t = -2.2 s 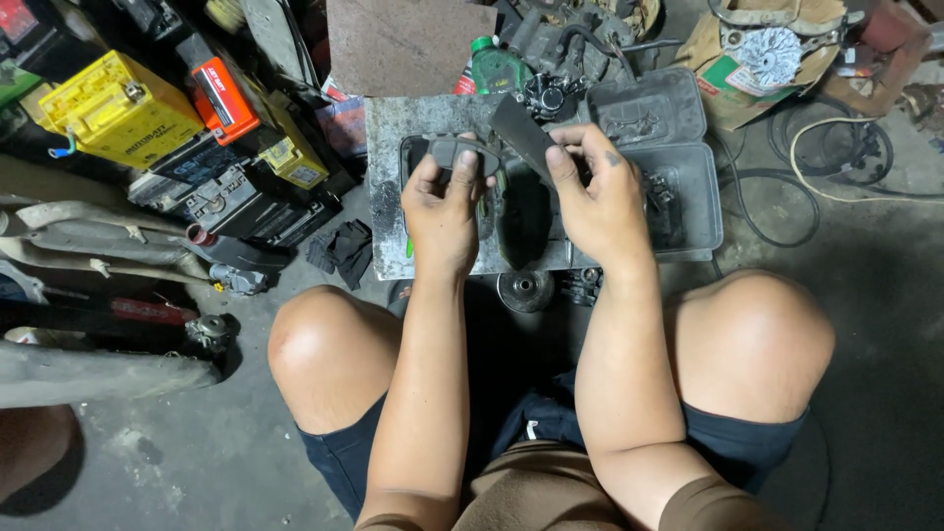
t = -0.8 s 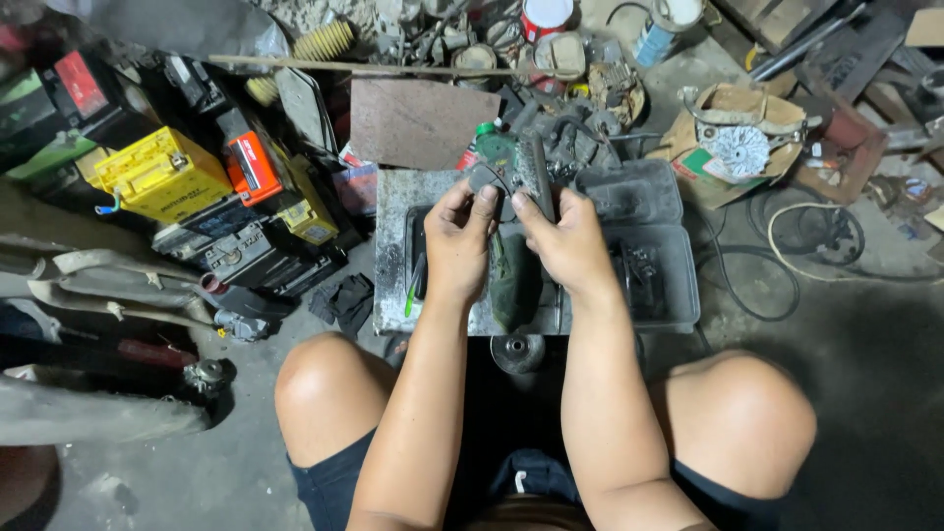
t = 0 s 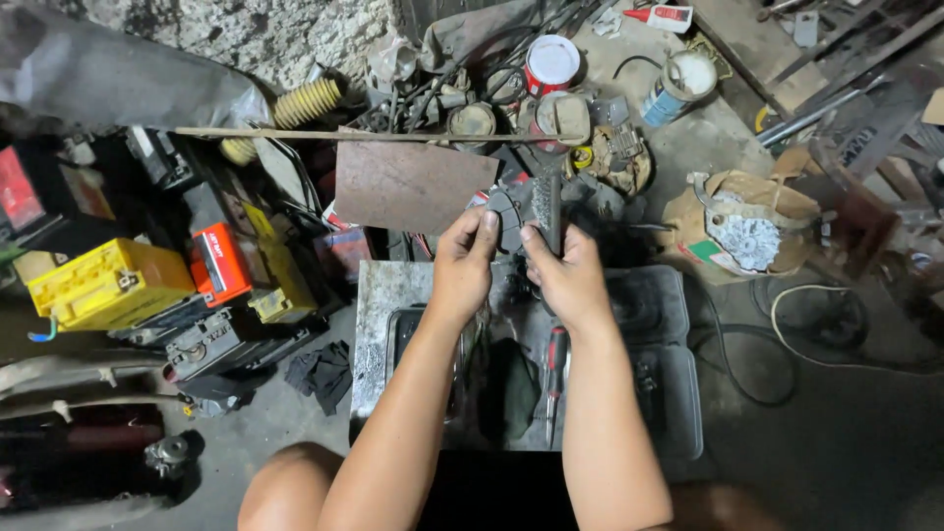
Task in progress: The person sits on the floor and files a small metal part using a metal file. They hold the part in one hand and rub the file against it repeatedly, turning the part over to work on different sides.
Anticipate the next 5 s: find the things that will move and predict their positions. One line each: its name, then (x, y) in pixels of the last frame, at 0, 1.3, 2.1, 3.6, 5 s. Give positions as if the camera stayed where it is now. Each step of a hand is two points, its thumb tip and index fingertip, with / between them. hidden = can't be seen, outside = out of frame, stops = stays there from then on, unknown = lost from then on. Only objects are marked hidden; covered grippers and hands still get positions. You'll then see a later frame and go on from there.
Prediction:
small grey brake pad: (504, 221) (500, 245) (477, 306) (470, 291) (450, 281)
flat dark metal file: (547, 209) (538, 238) (509, 279) (496, 271) (490, 293)
left hand: (492, 213)/(504, 240) (484, 239)/(495, 252) (470, 292)/(488, 295) (464, 281)/(473, 278) (433, 275)/(435, 268)
right hand: (527, 230)/(525, 235) (515, 256)/(519, 255) (505, 303)/(515, 268) (486, 293)/(505, 264) (487, 322)/(501, 293)

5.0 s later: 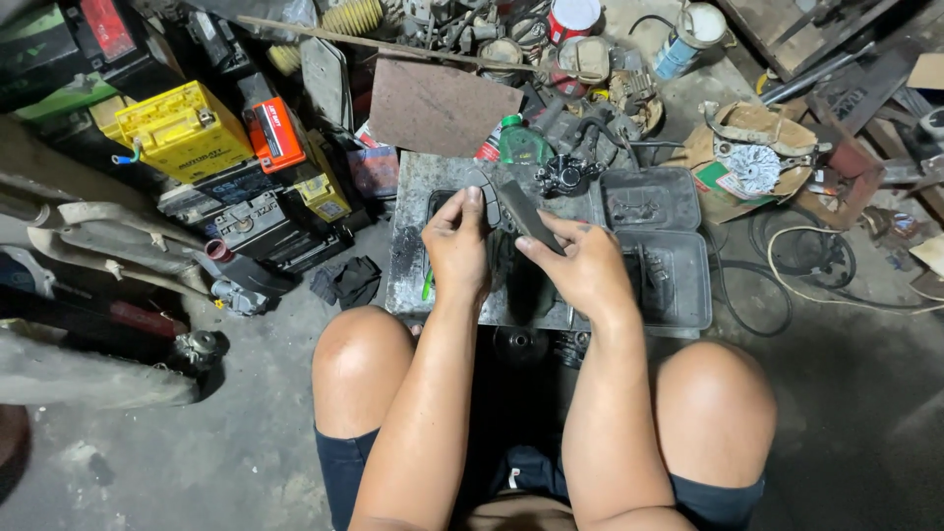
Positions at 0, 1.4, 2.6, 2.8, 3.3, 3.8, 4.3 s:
left hand: (474, 191)/(474, 186) (492, 200)/(492, 194) (490, 192)/(489, 188) (491, 196)/(491, 191) (502, 196)/(501, 190) (482, 187)/(480, 185) (489, 183)/(485, 181)
right hand: (523, 243)/(537, 217) (520, 231)/(535, 206) (525, 234)/(540, 205) (527, 232)/(542, 205) (531, 222)/(548, 195) (523, 226)/(537, 199) (523, 226)/(536, 200)

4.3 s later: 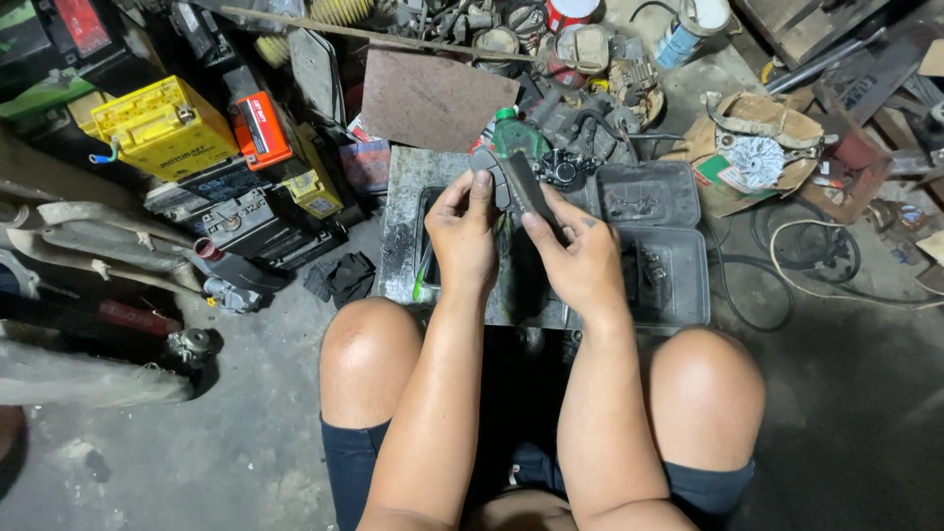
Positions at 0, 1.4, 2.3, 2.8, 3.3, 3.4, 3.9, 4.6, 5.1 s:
small grey brake pad: (491, 177) (479, 192) (479, 193) (471, 195) (469, 195) (469, 194) (488, 196) (476, 190) (482, 189)
flat dark metal file: (533, 193) (517, 198) (508, 184) (499, 191) (508, 200) (512, 202) (518, 188) stops
left hand: (487, 173)/(483, 171) (469, 185)/(472, 190) (480, 190)/(481, 195) (465, 190)/(469, 192) (459, 187)/(465, 189) (460, 187)/(464, 187) (483, 186)/(485, 189) (467, 184)/(470, 185) (478, 185)/(479, 184)
right hand: (522, 217)/(535, 189) (507, 229)/(520, 193) (497, 206)/(515, 171) (488, 213)/(506, 181) (498, 228)/(510, 194) (506, 235)/(515, 200) (505, 212)/(522, 177) (503, 228)/(521, 189) (508, 217)/(522, 183)

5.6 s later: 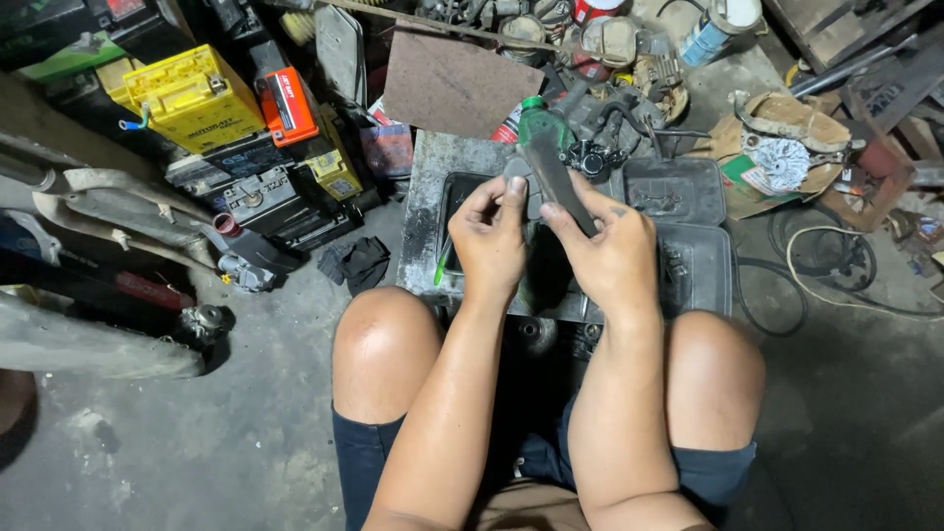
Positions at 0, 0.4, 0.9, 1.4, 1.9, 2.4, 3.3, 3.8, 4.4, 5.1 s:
small grey brake pad: (524, 187) (530, 189) (535, 192) (542, 201) (548, 213) (531, 207) (538, 196) (552, 201) (545, 201) (556, 203)
flat dark metal file: (558, 183) (562, 183) (567, 169) (589, 175) (590, 178) (575, 186) (572, 187) (581, 185) (574, 184) (582, 186)
left hand: (522, 181)/(522, 181) (527, 182)/(527, 184) (532, 186)/(534, 188) (536, 191)/(542, 192) (540, 193)/(558, 193) (517, 187)/(532, 182) (538, 187)/(541, 189) (550, 196)/(555, 198) (540, 193)/(547, 195) (553, 201)/(561, 203)
right hand: (544, 209)/(564, 175) (549, 208)/(570, 175) (572, 196)/(576, 168) (564, 202)/(568, 197) (565, 202)/(568, 203) (552, 217)/(558, 199) (565, 215)/(577, 165) (573, 211)/(591, 166) (563, 208)/(580, 159) (574, 213)/(592, 165)

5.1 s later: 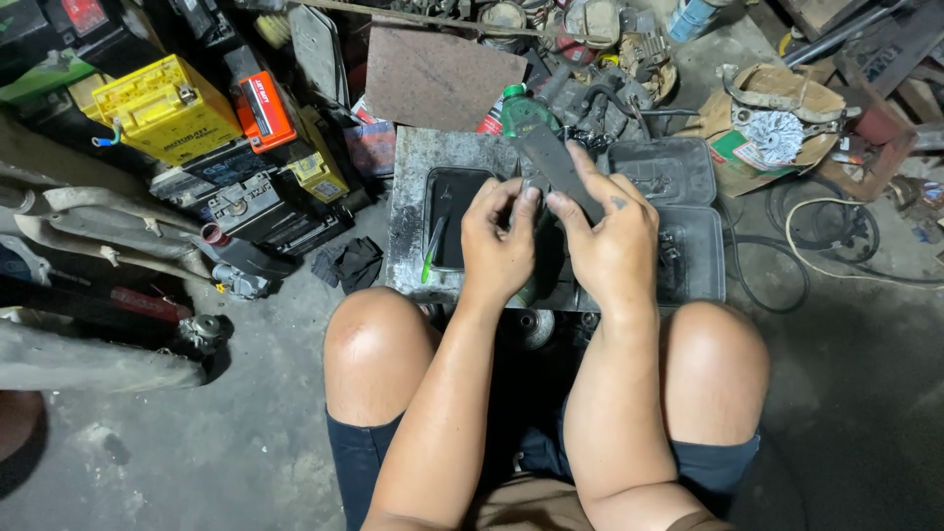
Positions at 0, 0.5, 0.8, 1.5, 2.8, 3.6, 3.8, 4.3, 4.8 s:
small grey brake pad: (533, 190) (534, 197) (543, 202) (525, 185) (501, 176) (502, 180) (510, 182) (518, 185) (508, 182)
flat dark metal file: (558, 171) (623, 144) (604, 161) (602, 163) (538, 172) (532, 187) (537, 174) (543, 168) (535, 173)
left hand: (529, 188)/(538, 189) (531, 188)/(538, 195) (545, 194)/(552, 200) (533, 187)/(531, 193) (485, 175)/(500, 185) (489, 172)/(507, 180) (504, 177)/(519, 184) (510, 177)/(525, 189) (491, 174)/(508, 188)
right hand: (552, 199)/(567, 149) (582, 169)/(587, 157) (570, 178)/(562, 189) (574, 180)/(563, 195) (547, 196)/(531, 179) (526, 209)/(539, 182) (527, 201)/(544, 174) (535, 199)/(545, 175) (549, 198)/(541, 186)

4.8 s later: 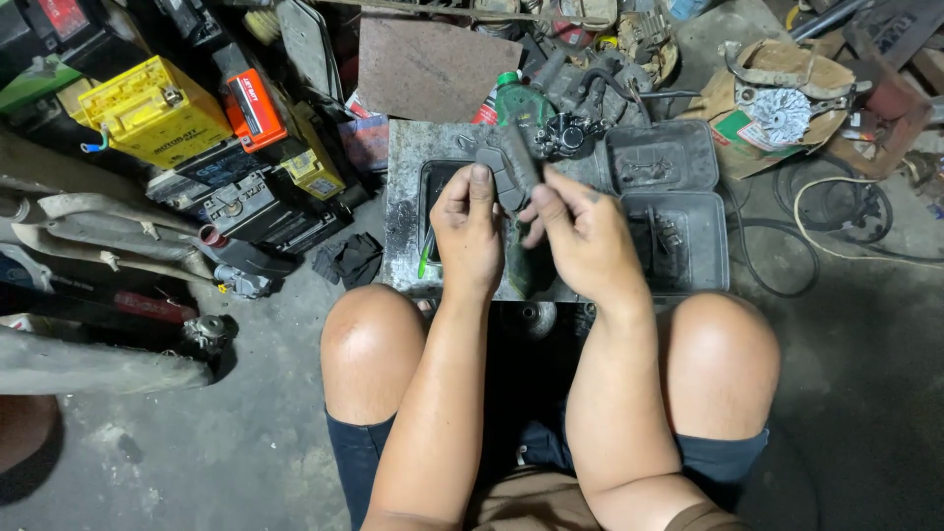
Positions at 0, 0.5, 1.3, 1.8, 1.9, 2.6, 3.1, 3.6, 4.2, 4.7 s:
small grey brake pad: (499, 176) (509, 183) (523, 189) (536, 188) (546, 182) (543, 190) (513, 170) (489, 166) (499, 171) (512, 176)
flat dark metal file: (525, 165) (535, 158) (558, 169) (580, 159) (594, 159) (623, 150) (588, 165) (527, 180) (535, 184) (537, 172)
left hand: (481, 168)/(499, 182) (491, 168)/(508, 184) (509, 173)/(534, 192) (519, 177)/(531, 201) (534, 185)/(538, 206) (553, 196)/(548, 186) (500, 172)/(507, 161) (477, 168)/(484, 166) (487, 170)/(496, 167) (504, 173)/(513, 172)
right hand: (539, 191)/(533, 178) (545, 188)/(539, 167) (513, 216)/(544, 195) (529, 197)/(554, 183) (547, 187)/(560, 189) (587, 162)/(585, 182) (552, 188)/(551, 181) (524, 205)/(522, 157) (533, 208)/(531, 161) (539, 197)/(542, 146)

